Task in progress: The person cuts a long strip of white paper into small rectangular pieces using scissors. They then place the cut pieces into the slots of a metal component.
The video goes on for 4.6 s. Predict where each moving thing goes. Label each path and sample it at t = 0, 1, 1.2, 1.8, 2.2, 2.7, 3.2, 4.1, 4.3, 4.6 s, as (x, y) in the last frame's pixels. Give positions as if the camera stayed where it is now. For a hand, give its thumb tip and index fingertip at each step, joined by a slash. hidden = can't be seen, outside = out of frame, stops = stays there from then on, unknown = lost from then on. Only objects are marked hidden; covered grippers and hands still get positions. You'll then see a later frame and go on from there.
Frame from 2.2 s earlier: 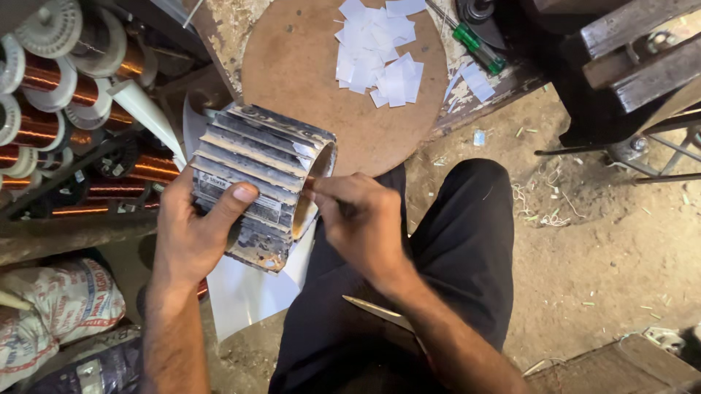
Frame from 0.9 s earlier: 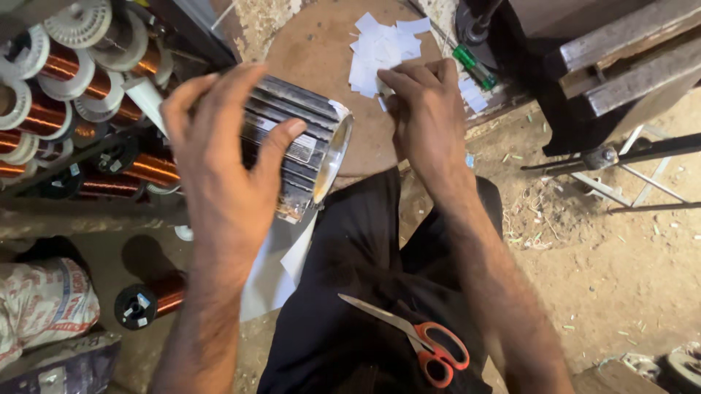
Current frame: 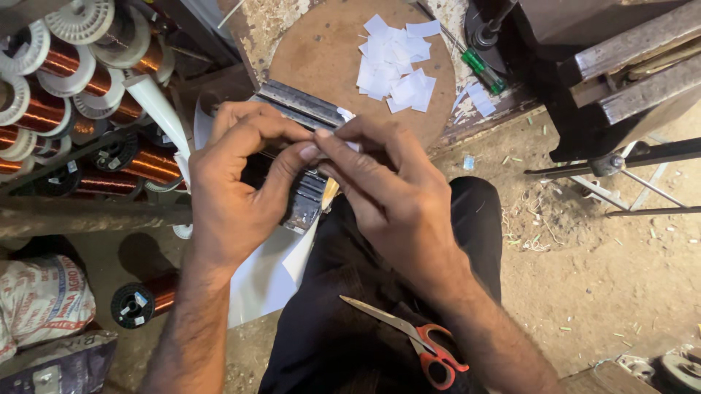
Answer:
finned metal motor housing: (296, 153) (293, 169) (293, 170) (294, 168) (289, 166) (290, 152) (307, 138) stops
left hand: (314, 149)/(304, 138) (263, 163)/(260, 113) (261, 159)/(250, 102) (264, 153)/(269, 113) (262, 149)/(279, 126) (259, 126)/(271, 103) (365, 127)/(361, 80) (348, 125)/(347, 96) (352, 119)/(351, 88) (359, 114)/(356, 84)
right hand: (326, 170)/(320, 132) (346, 187)/(342, 174) (342, 184)/(341, 166) (342, 179)/(344, 163) (339, 180)/(339, 168) (362, 196)/(333, 172) (403, 90)/(415, 64) (414, 55)/(414, 43) (421, 89)/(428, 70) (414, 117)/(422, 82)

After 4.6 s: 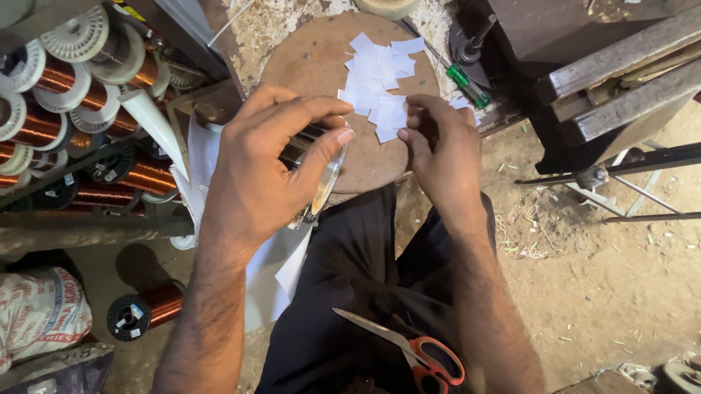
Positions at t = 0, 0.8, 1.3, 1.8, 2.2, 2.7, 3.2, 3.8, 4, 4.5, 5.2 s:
finned metal motor housing: (301, 156) (301, 156) (301, 156) (281, 172) (284, 172) (286, 167) (286, 164) (290, 151) (305, 152) stops
small white paper piece: hidden (357, 141) (342, 141) (331, 180) (333, 180) (336, 181) hidden hidden hidden hidden hidden
small white paper piece: hidden hidden hidden hidden hidden hidden hidden hidden hidden (392, 118) (361, 156)
left hand: (346, 136)/(342, 107) (350, 149)/(340, 115) (325, 129)/(321, 106) (258, 176)/(247, 118) (263, 174)/(259, 121) (235, 172)/(259, 121) (242, 159)/(272, 136) (251, 132)/(240, 81) (265, 112)/(244, 55) (388, 132)/(377, 91) (304, 146)/(316, 121)
right hand: (405, 133)/(411, 100) (383, 147)/(393, 105) (354, 159)/(360, 132) (335, 187)/(336, 169) (344, 196)/(332, 180) (343, 188)/(347, 172) (338, 182)/(338, 169) (392, 138)/(391, 118) (407, 116)/(422, 77) (411, 137)/(426, 102) (374, 170)/(379, 146)

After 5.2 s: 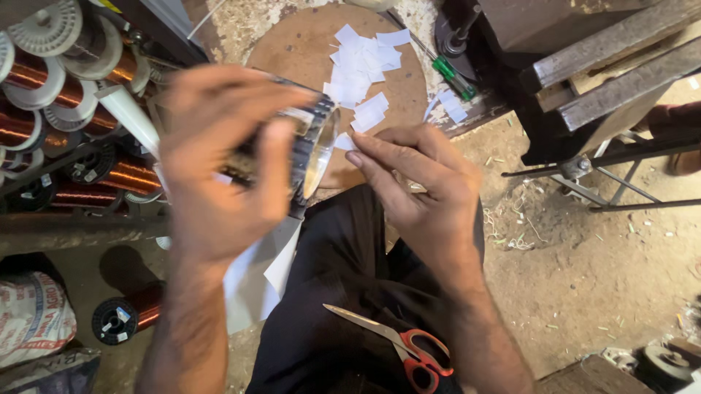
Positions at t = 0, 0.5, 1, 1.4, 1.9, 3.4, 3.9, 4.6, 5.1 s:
left hand: (286, 131)/(297, 105) (247, 151)/(239, 87) (236, 147)/(243, 87) (236, 149)/(255, 109) (236, 141)/(259, 114) (358, 94)/(357, 72) (357, 95)/(352, 83) (243, 131)/(244, 68) (239, 135)/(243, 71)
right hand: (357, 157)/(362, 132) (325, 168)/(325, 151) (322, 163)/(325, 143) (329, 166)/(331, 151) (322, 159)/(320, 150) (392, 115)/(403, 90) (366, 131)/(372, 97) (331, 152)/(331, 138) (328, 155)/(325, 139)

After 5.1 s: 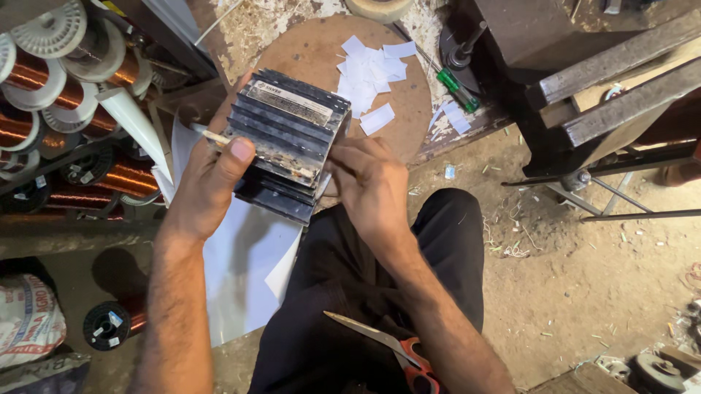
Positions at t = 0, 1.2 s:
right hand: (333, 165)/(330, 149) (348, 177)/(328, 157)

